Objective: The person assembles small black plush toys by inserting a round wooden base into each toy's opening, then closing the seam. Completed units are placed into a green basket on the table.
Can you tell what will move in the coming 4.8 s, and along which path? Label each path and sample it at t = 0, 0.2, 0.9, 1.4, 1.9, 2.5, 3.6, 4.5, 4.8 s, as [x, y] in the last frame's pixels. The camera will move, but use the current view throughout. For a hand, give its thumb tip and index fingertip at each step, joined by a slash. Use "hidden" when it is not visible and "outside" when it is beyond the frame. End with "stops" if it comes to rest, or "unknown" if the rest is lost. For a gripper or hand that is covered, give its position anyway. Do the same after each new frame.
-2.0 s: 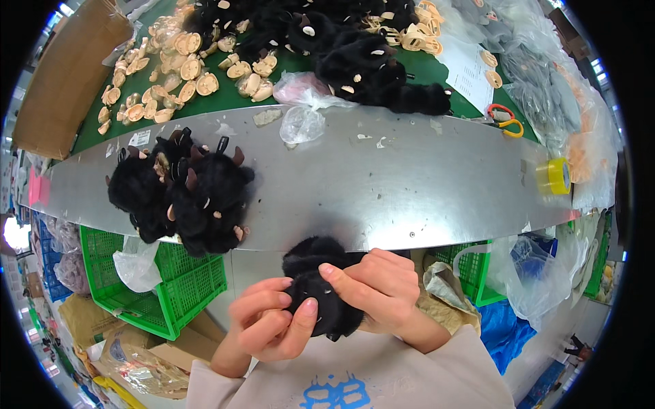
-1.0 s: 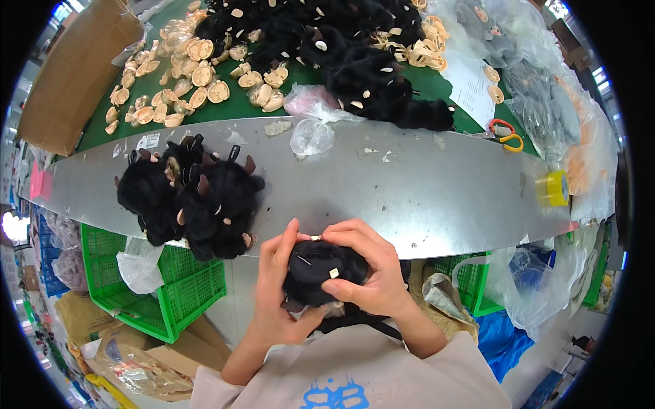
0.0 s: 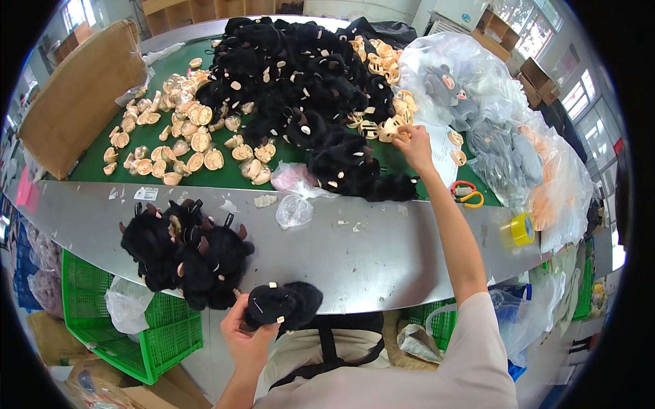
black plush toy with horns: [281, 305] [282, 303] [297, 307] [286, 327] [291, 322] [276, 291] [293, 286] [297, 292] [301, 293]
round beige slotted base: [390, 129] [399, 134] [310, 319] [309, 318] [310, 326] [289, 305] [308, 298] hidden hidden
left hand: [278, 318]/[268, 301] [275, 317]/[268, 301] [309, 327]/[297, 309] [310, 336]/[299, 313] [313, 332]/[280, 301] [277, 299]/[276, 290] [300, 304]/[288, 307] [291, 298]/[282, 304] [306, 316]/[298, 318]
right hand: [395, 140]/[402, 132] [398, 140]/[402, 137] [318, 322]/[315, 300] [312, 314]/[312, 296] [289, 294]/[299, 303] [286, 312]/[301, 295] [320, 277]/[312, 276] [303, 287]/[309, 268] [305, 290]/[302, 267]

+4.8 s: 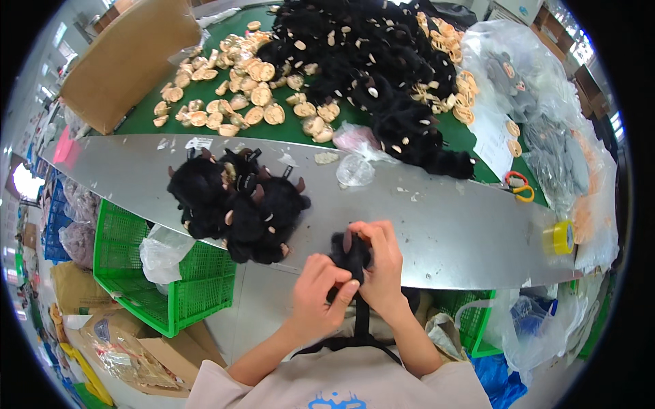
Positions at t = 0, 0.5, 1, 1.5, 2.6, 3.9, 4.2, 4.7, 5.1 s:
black plush toy with horns: [350, 256] [216, 160] [251, 151] stops
black plush toy with horns: hidden hidden hidden hidden [325, 77] [325, 77] [325, 77] [329, 73] [333, 144]
gold domed shell piece: hidden hidden hidden hidden [314, 127] hidden hidden hidden [403, 142]
left hand: [353, 280]/[344, 280] [227, 198]/[210, 175] [206, 216]/[172, 197] [241, 233]/[183, 207] [245, 266]/[222, 237] [282, 293]/[277, 273] [289, 286]/[286, 265] [284, 293]/[279, 272] [305, 263]/[282, 215]
right hand: [354, 254]/[356, 227] [334, 249]/[334, 234] [344, 228]/[339, 200] [313, 218]/[315, 184] [315, 137]/[318, 115] [336, 94]/[333, 91] [343, 93]/[343, 94] [335, 94]/[334, 90] [373, 146]/[368, 138]

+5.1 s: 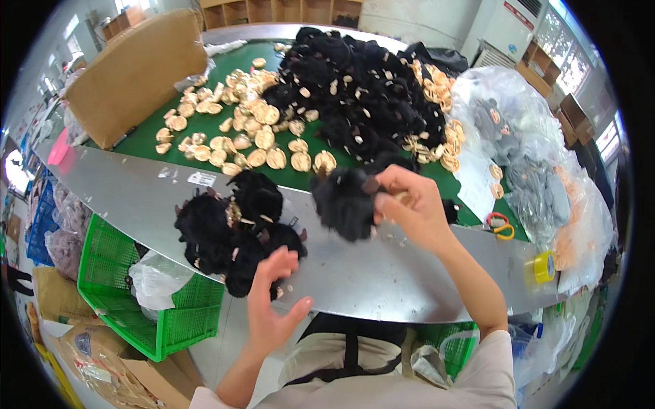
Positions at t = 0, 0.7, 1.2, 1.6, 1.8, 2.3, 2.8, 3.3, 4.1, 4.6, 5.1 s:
black plush toy with horns: [345, 202] [349, 290] [360, 292] [336, 295] [329, 297] [336, 307] [338, 314] [340, 315] [331, 321] [341, 315] [331, 304]
gold domed shell piece: [399, 197] [377, 305] [376, 326] [368, 334] [374, 324] [374, 321] [377, 326] [380, 328] [381, 323] [369, 323] [354, 308]
left hand: [308, 300]/[287, 257] [330, 291]/[326, 271] [326, 301]/[311, 267] [334, 321]/[331, 289] [334, 305]/[325, 281] [338, 320]/[336, 296] [339, 319]/[338, 301] [342, 331]/[340, 299] [337, 334]/[330, 306] [347, 328]/[342, 305] [330, 314]/[328, 305]
right hand: [374, 201]/[369, 192] [373, 283]/[370, 284] [378, 310]/[376, 309] [354, 339]/[357, 319] [366, 325]/[365, 309] [362, 319]/[366, 301] [361, 326]/[364, 310] [374, 330]/[367, 314] [377, 324]/[365, 308] [350, 320]/[363, 302] [335, 315]/[352, 289]

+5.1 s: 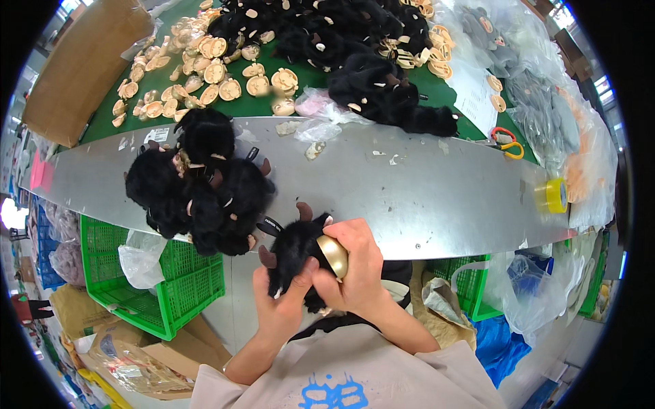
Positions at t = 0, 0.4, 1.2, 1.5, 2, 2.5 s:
black plush toy with horns: [298, 256] [291, 253] [321, 274] [320, 273] [308, 263] [307, 266]
gold domed shell piece: [333, 256] [317, 263] [354, 257] [351, 259] [343, 262] [342, 265]
left hand: [307, 265]/[304, 253] [291, 257]/[296, 240] [315, 287]/[324, 260] [329, 301]/[332, 276] [314, 276]/[316, 253] [316, 271]/[312, 258]
right hand: [310, 267]/[327, 229] [298, 279]/[302, 240] [332, 271]/[337, 236] [343, 273]/[338, 236] [333, 270]/[341, 236] [324, 275]/[342, 243]

